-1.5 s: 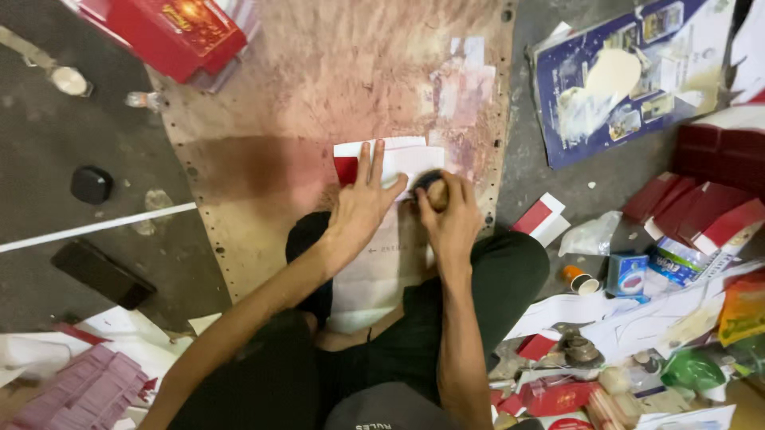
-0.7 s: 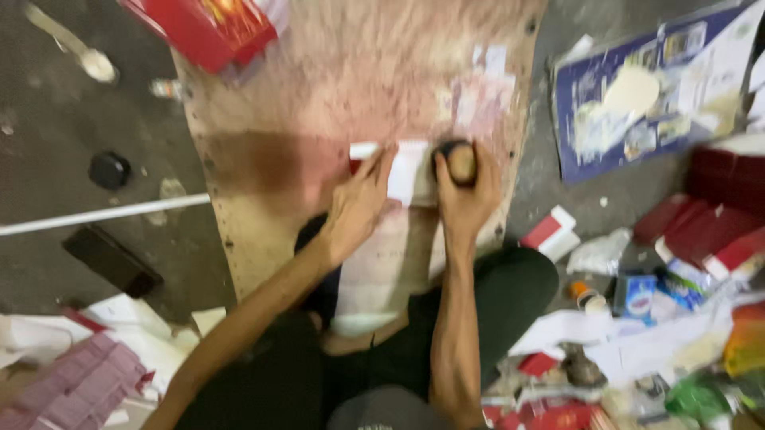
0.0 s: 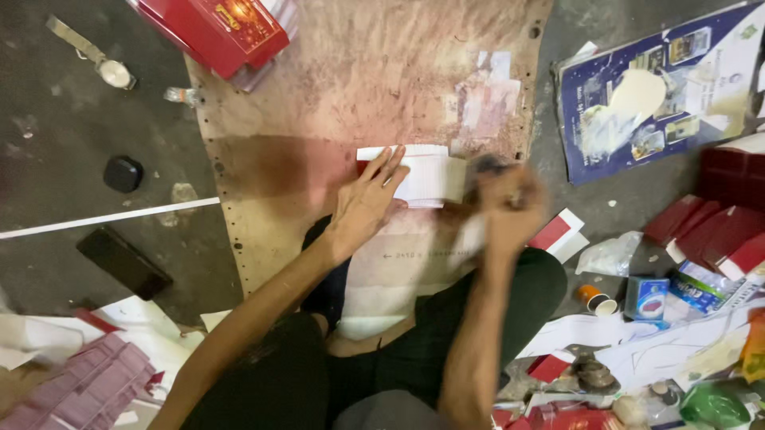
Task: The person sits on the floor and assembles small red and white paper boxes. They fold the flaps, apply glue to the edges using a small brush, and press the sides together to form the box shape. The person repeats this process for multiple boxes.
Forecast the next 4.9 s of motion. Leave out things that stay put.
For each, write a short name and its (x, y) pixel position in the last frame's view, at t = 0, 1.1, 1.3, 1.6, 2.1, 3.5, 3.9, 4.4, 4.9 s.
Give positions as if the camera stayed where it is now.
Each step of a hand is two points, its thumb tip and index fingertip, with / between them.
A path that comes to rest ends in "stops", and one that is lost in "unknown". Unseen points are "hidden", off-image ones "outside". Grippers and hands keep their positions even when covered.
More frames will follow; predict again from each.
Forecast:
black pressing weight with wooden knob: (494, 179) (605, 142) stops
stack of flat white and red box blanks: (409, 174) (417, 184) (416, 184) (414, 187) (351, 228) (330, 196) (348, 222) (348, 220) (341, 223)
left hand: (402, 206)/(402, 165) (404, 180)/(426, 145) (401, 179)/(424, 144) (391, 189)/(404, 165) (331, 241)/(336, 220) (321, 226)/(314, 197) (328, 229)/(322, 200) (322, 224)/(316, 196) (321, 220)/(315, 194)
right hand: (487, 178)/(513, 171) (417, 229)/(463, 200) (414, 232)/(464, 206) (408, 242)/(440, 225) (371, 244)/(373, 227) (376, 225)/(376, 213) (376, 234)/(378, 216) (375, 228)/(374, 216) (369, 224)/(369, 214)

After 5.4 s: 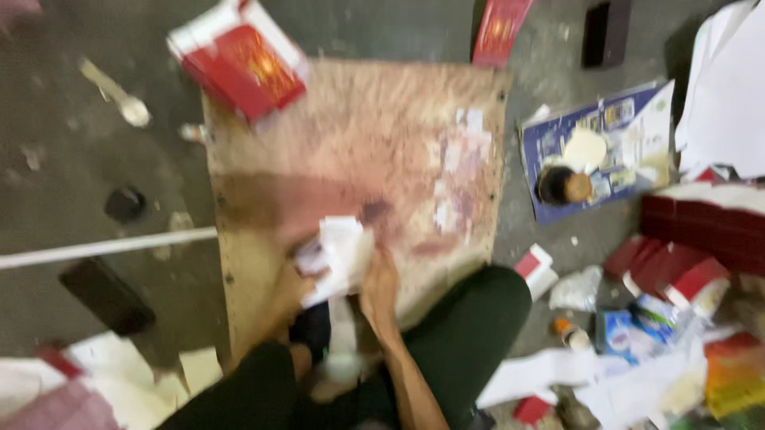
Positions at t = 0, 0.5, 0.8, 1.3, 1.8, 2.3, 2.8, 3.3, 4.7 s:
stack of flat white and red box blanks: (335, 257) (335, 257) (337, 251) (333, 244) (329, 242) (328, 242) (327, 239) (325, 236) (315, 236)

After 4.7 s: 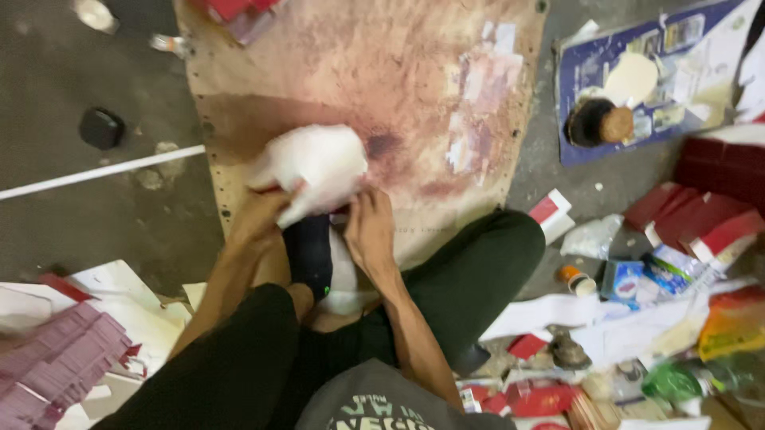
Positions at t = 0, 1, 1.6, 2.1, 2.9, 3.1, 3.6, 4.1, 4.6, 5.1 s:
stack of flat white and red box blanks: (313, 170) (319, 167) (320, 172) (308, 162) (310, 166) (315, 165) (319, 172) (328, 190) (324, 189) (314, 172)
pile of folded red and white box blanks: hidden (347, 195) (347, 196) (346, 196) (348, 196) (348, 196) (350, 192) (351, 170) (338, 153) (350, 175)
left hand: (311, 189)/(307, 171) (317, 191)/(314, 174) (323, 203)/(310, 191) (321, 195)/(309, 179) (319, 194)/(306, 174) (319, 197)/(306, 176) (320, 201)/(307, 179) (321, 198)/(309, 176) (318, 190)/(307, 168) (296, 179)/(282, 156)
right hand: (361, 201)/(362, 186) (362, 197)/(364, 181) (359, 199)/(359, 183) (353, 199)/(359, 186) (356, 196)/(358, 177) (356, 196)/(361, 180) (353, 201)/(362, 180) (357, 197)/(360, 176) (349, 199)/(355, 181) (340, 205)/(349, 183)

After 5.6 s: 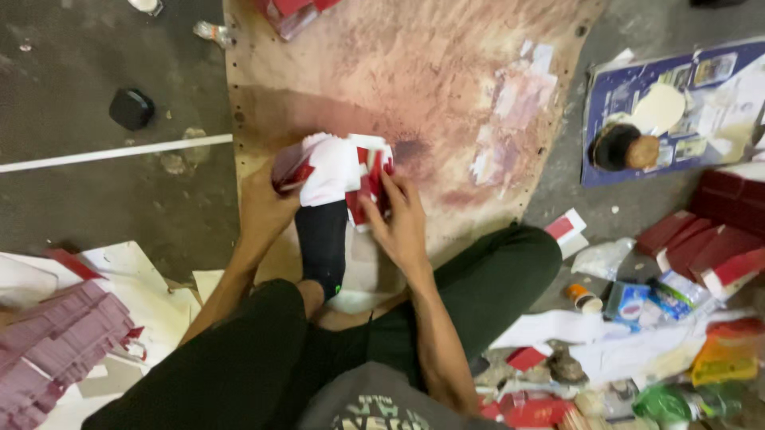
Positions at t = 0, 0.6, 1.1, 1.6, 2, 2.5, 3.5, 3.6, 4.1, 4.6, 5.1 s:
stack of flat white and red box blanks: (318, 168) (320, 166) (350, 176) (350, 178) (347, 179) (353, 189) (351, 190) (343, 169) (349, 188) (338, 169) (335, 163)
pile of folded red and white box blanks: (369, 183) (369, 183) (375, 188) (375, 184) (375, 181) (369, 155) (368, 154) (376, 183) (370, 157) (372, 169) (374, 181)
left hand: (304, 170)/(293, 152) (305, 166)/(297, 146) (335, 181)/(324, 165) (344, 188)/(334, 167) (344, 185)/(335, 164) (339, 184)/(328, 154) (325, 168)/(312, 145) (327, 171)/(316, 149) (343, 189)/(329, 161) (337, 185)/(329, 158) (335, 179)/(330, 158)
right hand: (371, 197)/(384, 173) (387, 186)/(391, 177) (383, 201)/(388, 184) (377, 202)/(378, 188) (379, 203)/(379, 188) (378, 204)/(385, 184) (377, 207)/(384, 184) (377, 204)/(386, 185) (377, 204)/(380, 186) (369, 203)/(377, 188) (369, 205)/(380, 188)

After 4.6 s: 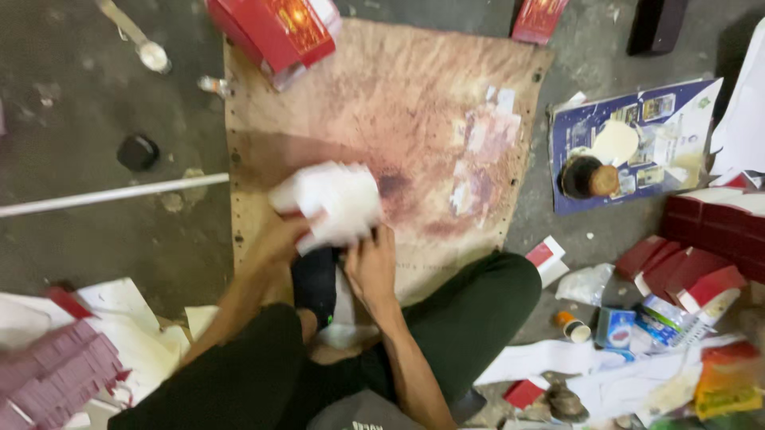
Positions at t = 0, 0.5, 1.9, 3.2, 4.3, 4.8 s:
stack of flat white and red box blanks: (329, 204) (326, 199) (331, 211) (325, 200) (319, 196) (311, 197)
pile of folded red and white box blanks: (360, 203) (362, 214) (364, 204) (371, 207) (365, 214) (356, 220)
left hand: (328, 219)/(320, 194) (326, 214)/(321, 195) (326, 211)/(316, 196) (326, 211)/(322, 190) (316, 202)/(314, 186) (305, 197)/(288, 184)

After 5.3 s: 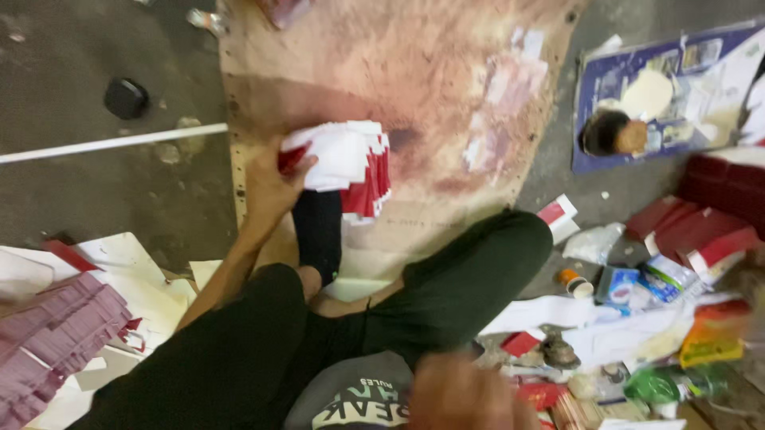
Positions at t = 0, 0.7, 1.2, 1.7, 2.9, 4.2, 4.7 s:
stack of flat white and red box blanks: (323, 156) (315, 142) (344, 176) (311, 140) (311, 141) (316, 143) (343, 172)
pile of folded red and white box blanks: (367, 179) (363, 171) (365, 140) (367, 164) (367, 164) (367, 167) (369, 153)
left hand: (316, 158)/(300, 149) (324, 160)/(310, 143) (337, 169)/(323, 144) (325, 158)/(318, 146) (326, 155)/(320, 142) (324, 162)/(313, 155) (337, 169)/(319, 154)
right hand: (393, 276)/(389, 254) (349, 200)/(369, 176) (365, 193)/(368, 178) (359, 196)/(367, 178) (357, 197)/(367, 177) (350, 203)/(365, 181) (358, 197)/(367, 178)

